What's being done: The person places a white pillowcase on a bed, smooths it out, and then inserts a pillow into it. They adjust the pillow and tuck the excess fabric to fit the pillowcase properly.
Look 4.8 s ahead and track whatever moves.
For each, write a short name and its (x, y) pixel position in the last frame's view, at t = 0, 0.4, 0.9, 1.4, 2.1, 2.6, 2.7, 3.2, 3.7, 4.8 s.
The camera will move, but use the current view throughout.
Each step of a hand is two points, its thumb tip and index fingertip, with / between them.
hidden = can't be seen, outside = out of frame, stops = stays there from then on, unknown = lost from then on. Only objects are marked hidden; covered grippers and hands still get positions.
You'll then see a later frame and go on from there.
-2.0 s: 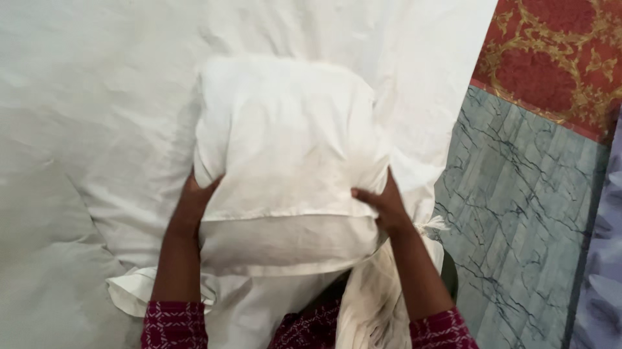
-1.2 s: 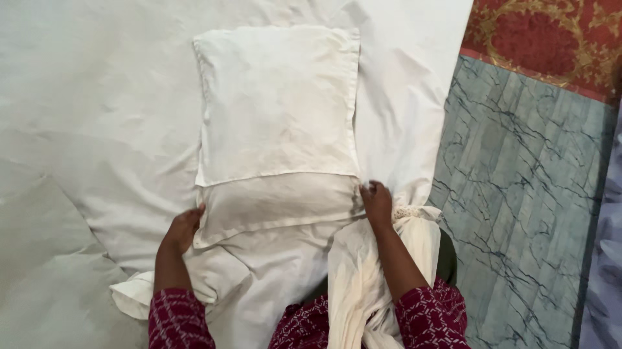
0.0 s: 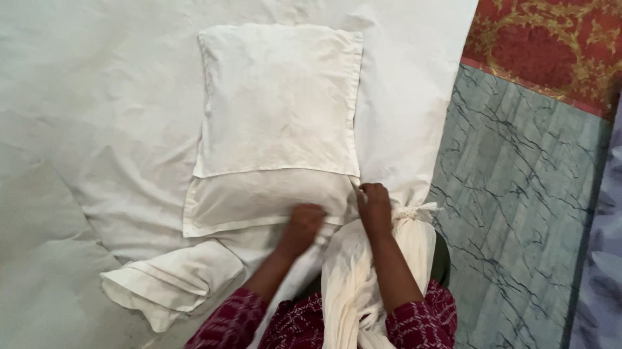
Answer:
pillow in white pillowcase: (277, 131) (274, 125) (275, 122) (271, 122) (263, 123) (267, 121) (268, 126) (270, 132) (274, 134) (282, 133)
left hand: (320, 221)/(324, 215) (342, 222)/(342, 219) (344, 231)/(344, 227) (316, 228)/(319, 218) (315, 226)/(317, 221) (276, 224)/(278, 214) (277, 224)/(278, 213) (278, 220)/(280, 209) (284, 230)/(283, 228) (218, 211)/(209, 223)
right hand: (357, 196)/(363, 187) (361, 179)/(365, 177) (364, 163)/(367, 164) (364, 162)/(373, 155) (318, 217)/(315, 208) (322, 220)/(320, 207) (323, 222)/(323, 213) (333, 222)/(326, 221) (335, 224)/(329, 224) (348, 211)/(348, 206)

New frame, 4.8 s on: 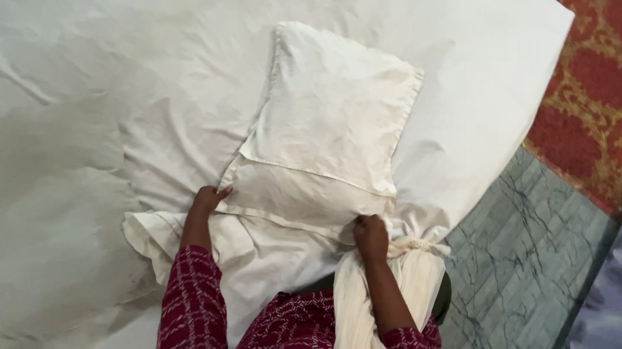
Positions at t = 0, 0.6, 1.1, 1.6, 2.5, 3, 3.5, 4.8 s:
empty off-white pillowcase: (175, 240) (175, 240) (175, 240) (175, 240) (175, 240) (175, 240) (175, 240) (350, 193)
left hand: (234, 188)/(221, 196) (229, 202)/(224, 200) (216, 219)/(215, 207) (224, 180)/(216, 179) (232, 152)/(232, 160) (237, 169)/(234, 171) (94, 229)/(85, 236) (328, 224)/(330, 218)
right hand: (358, 227)/(359, 222) (377, 231)/(387, 231) (389, 231)/(399, 230) (378, 224)/(384, 214) (365, 219)/(369, 206) (363, 219)/(369, 206) (364, 214)/(369, 203) (388, 230)/(372, 221)

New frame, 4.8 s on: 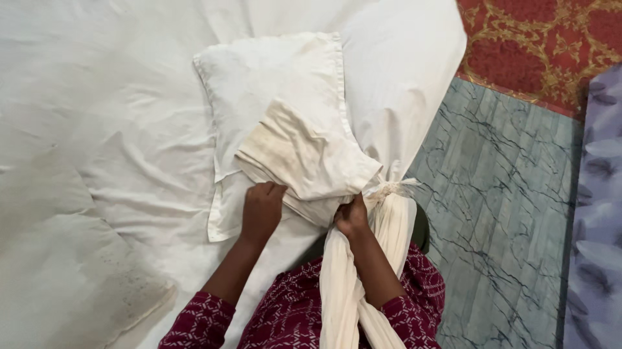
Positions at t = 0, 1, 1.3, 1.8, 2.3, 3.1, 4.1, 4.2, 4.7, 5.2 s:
empty off-white pillowcase: (306, 163) (252, 179) (283, 151) (270, 159) (267, 163) (331, 118) (304, 151) (281, 145) (280, 163) (282, 164)
left hand: (285, 194)/(286, 189) (209, 133)/(210, 125) (300, 92)/(292, 64) (220, 172)/(203, 154) (228, 167)/(192, 148) (265, 211)/(260, 187) (202, 157)/(190, 153) (199, 159)/(186, 156) (241, 174)/(237, 177) (253, 175)/(254, 180)
right hand: (357, 185)/(344, 184) (311, 216)/(304, 197) (326, 196)/(329, 193) (333, 193)/(337, 200) (330, 197)/(334, 199) (395, 128)/(408, 116) unknown

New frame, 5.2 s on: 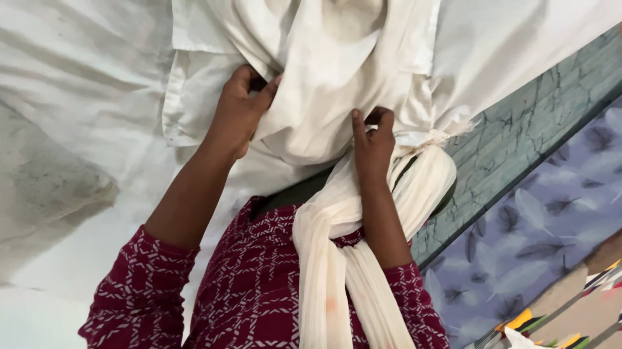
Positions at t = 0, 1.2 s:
empty off-white pillowcase: (326, 73) (342, 44)
left hand: (279, 78)/(273, 80) (263, 40)/(233, 5)
right hand: (357, 113)/(368, 116) (414, 137)/(404, 122)

